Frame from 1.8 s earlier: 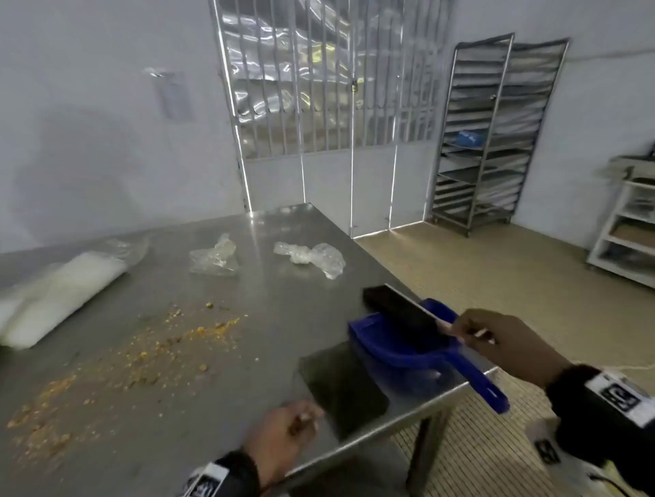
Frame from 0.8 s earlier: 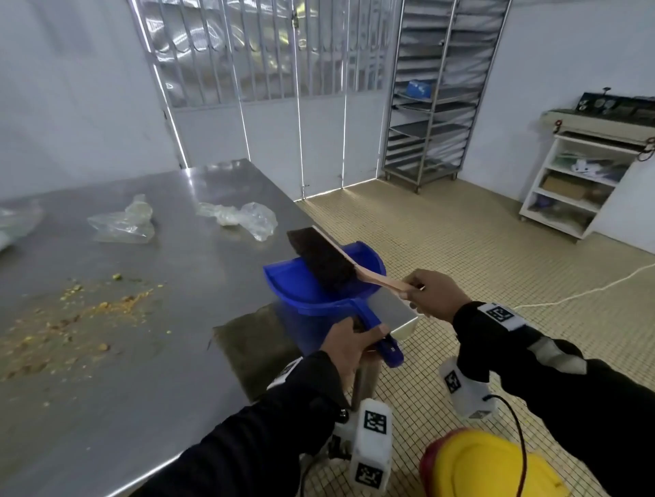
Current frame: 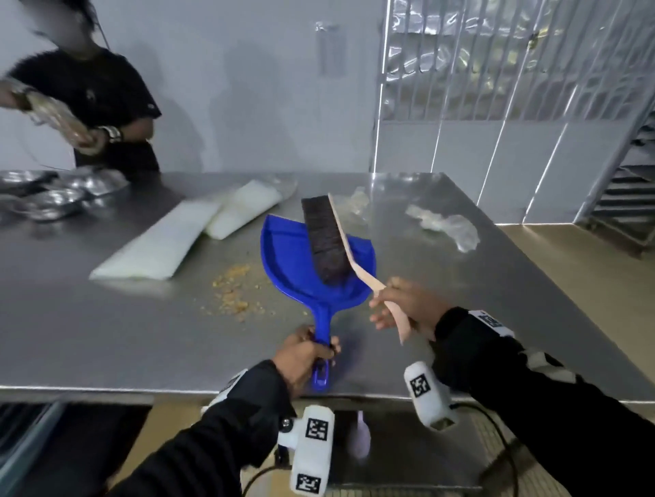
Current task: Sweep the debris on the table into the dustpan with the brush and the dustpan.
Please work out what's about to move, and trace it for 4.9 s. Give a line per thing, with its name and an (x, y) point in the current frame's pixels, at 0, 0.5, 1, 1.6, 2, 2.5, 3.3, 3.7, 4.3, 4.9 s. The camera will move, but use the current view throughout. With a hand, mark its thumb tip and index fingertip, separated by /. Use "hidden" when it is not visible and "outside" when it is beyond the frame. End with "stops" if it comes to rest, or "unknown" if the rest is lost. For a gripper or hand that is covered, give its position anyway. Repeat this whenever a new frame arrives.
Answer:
blue dustpan: (312, 268) (216, 275) (189, 263) (170, 263) (199, 242) (210, 226) (209, 212) (209, 212) (261, 209) (231, 210)
pink hand brush: (342, 251) (340, 254) (364, 293) (323, 283) (340, 259) (348, 234) (327, 228) (289, 239) (398, 240) (355, 234)
left hand: (335, 358)/(329, 340) (219, 311)/(216, 321) (195, 303)/(194, 310) (172, 302)/(173, 309) (198, 279)/(200, 286) (208, 259)/(213, 265) (204, 240)/(209, 245) (204, 238)/(207, 244) (255, 234)/(259, 243) (225, 238)/(231, 243)
right hand: (376, 297)/(382, 297) (362, 297)/(360, 296) (372, 329)/(386, 329) (348, 317)/(354, 317) (363, 285)/(367, 283) (375, 260)/(376, 254) (355, 246)/(353, 240) (318, 254)/(316, 251) (421, 263)/(424, 263) (379, 254)/(380, 254)

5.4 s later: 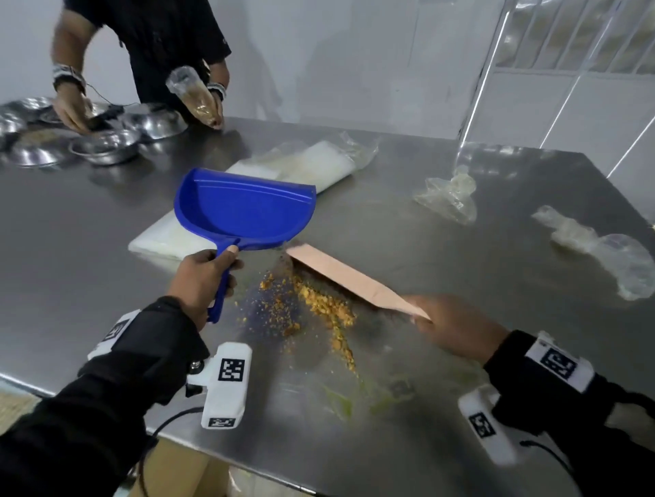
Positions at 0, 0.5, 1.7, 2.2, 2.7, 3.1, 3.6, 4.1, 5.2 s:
blue dustpan: (244, 213) (206, 228) (140, 349) outside outside outside outside outside outside
pink hand brush: (353, 281) (313, 256) (359, 376) (398, 465) (295, 462) (428, 427) (359, 437) (309, 407) outside
orange crumb debris: (312, 307) (312, 307) (312, 307) (312, 307) (312, 307) (312, 307) (312, 307) (312, 307) (266, 478)
left hand: (233, 244)/(241, 255) (196, 260)/(205, 270) (120, 389)/(127, 407) outside outside outside outside outside outside
right hand: (412, 316)/(396, 296) (358, 271)/(346, 261) (436, 453)/(420, 407) outside outside outside outside/(403, 496) outside/(361, 465) outside

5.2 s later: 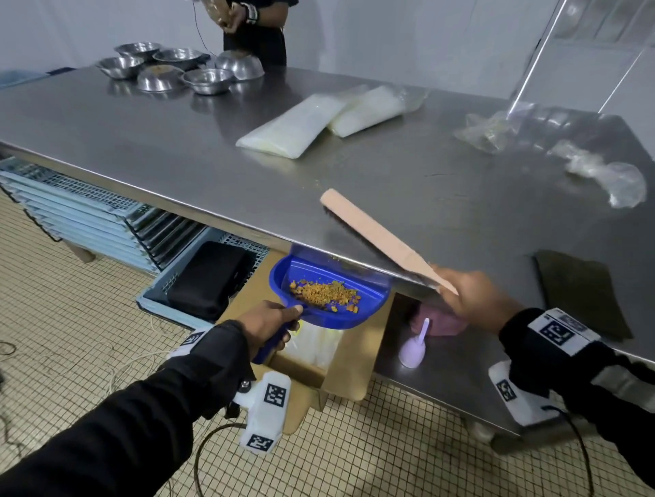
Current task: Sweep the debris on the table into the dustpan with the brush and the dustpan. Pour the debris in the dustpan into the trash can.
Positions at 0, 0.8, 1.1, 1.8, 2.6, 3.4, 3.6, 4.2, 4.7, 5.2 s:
blue dustpan: (325, 293) (301, 284) (275, 273) (271, 271) (314, 299) (570, 444) outside outside outside outside
pink hand brush: (384, 240) (330, 230) (342, 173) (302, 251) (363, 291) (653, 487) outside outside outside outside
orange crumb debris: (325, 295) (301, 286) (274, 274) (269, 266) (313, 296) (604, 451) outside outside outside outside
left hand: (302, 307)/(301, 321) (279, 300)/(279, 312) (254, 291)/(253, 302) (249, 283)/(250, 295) (287, 321)/(282, 333) (510, 427)/(495, 432) (593, 464)/(574, 464) outside outside outside
right hand: (439, 289)/(425, 265) (380, 277)/(369, 255) (379, 204)/(375, 199) (363, 264)/(345, 254) (429, 330)/(411, 309) outside outside outside outside outside

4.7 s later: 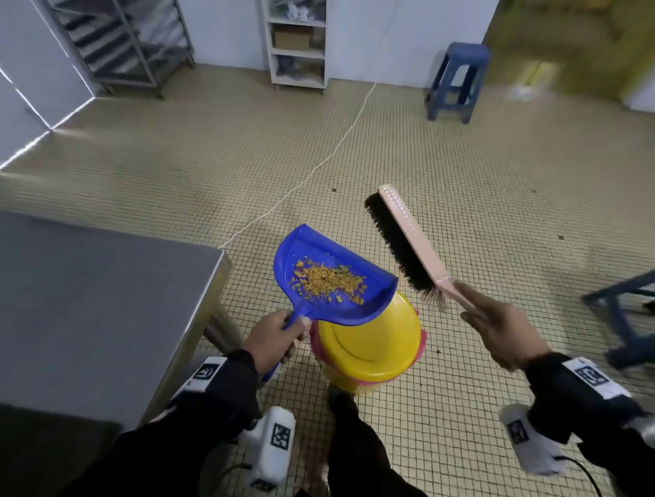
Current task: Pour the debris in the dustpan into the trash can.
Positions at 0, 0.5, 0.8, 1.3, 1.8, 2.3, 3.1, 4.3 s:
blue dustpan: (330, 280) (320, 261) (307, 285) (311, 302) (333, 284) (343, 287) (342, 295) (339, 306)
pink hand brush: (411, 242) (378, 219) (339, 246) (338, 292) (379, 322) (387, 315) (387, 336) (361, 320)
orange crumb debris: (327, 281) (319, 266) (309, 287) (306, 302) (332, 295) (363, 326) stops
left hand: (307, 316)/(303, 330) (297, 299)/(294, 310) (288, 318)/(282, 329) (302, 323)/(298, 331) (327, 308)/(321, 311) (336, 310)/(330, 310) (330, 317)/(326, 318) (334, 321)/(326, 329)
right hand: (465, 311)/(455, 278) (432, 295)/(427, 257) (396, 310)/(386, 276) (388, 341)/(375, 312) (428, 367)/(415, 342) (427, 356)/(417, 334) (427, 367)/(414, 351) (388, 367)/(385, 346)

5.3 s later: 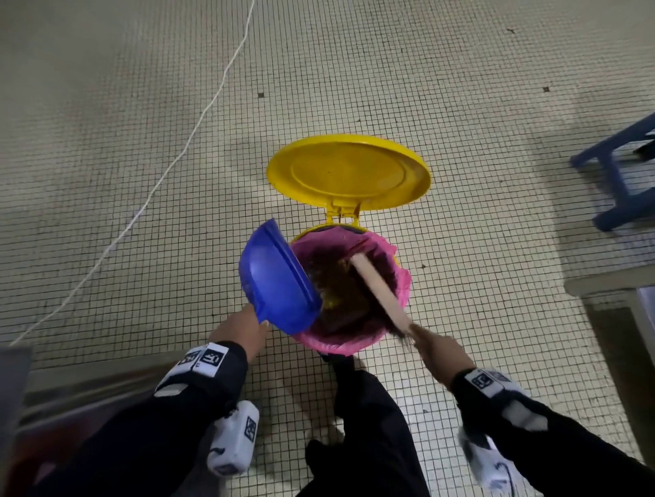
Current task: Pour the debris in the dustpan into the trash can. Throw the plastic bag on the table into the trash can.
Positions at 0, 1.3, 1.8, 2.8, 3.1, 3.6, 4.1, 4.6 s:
blue dustpan: (276, 280) (38, 258) hidden hidden hidden hidden hidden hidden
pink hand brush: (382, 294) (184, 117) outside outside outside outside stops
left hand: (265, 316)/(260, 319) (112, 314)/(128, 331) outside outside unknown
right hand: (415, 341)/(407, 321) (252, 234)/(232, 175) unknown

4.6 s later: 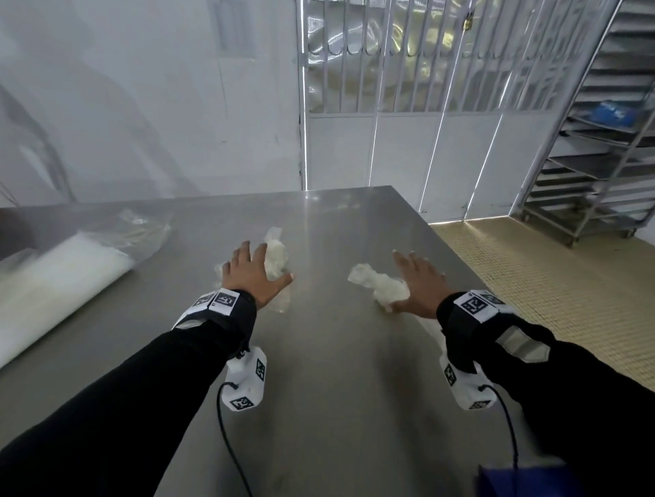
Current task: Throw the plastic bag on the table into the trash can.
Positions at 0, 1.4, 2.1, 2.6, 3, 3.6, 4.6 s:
crumpled clear plastic bag: (272, 266) (282, 345) outside outside outside outside outside
long twisted clear plastic bag: (389, 289) (364, 344) outside outside hidden hidden outside
left hand: (292, 273)/(264, 242) (283, 359)/(279, 294) outside unknown
right hand: (385, 306)/(396, 250) (363, 334)/(358, 286) outside unknown

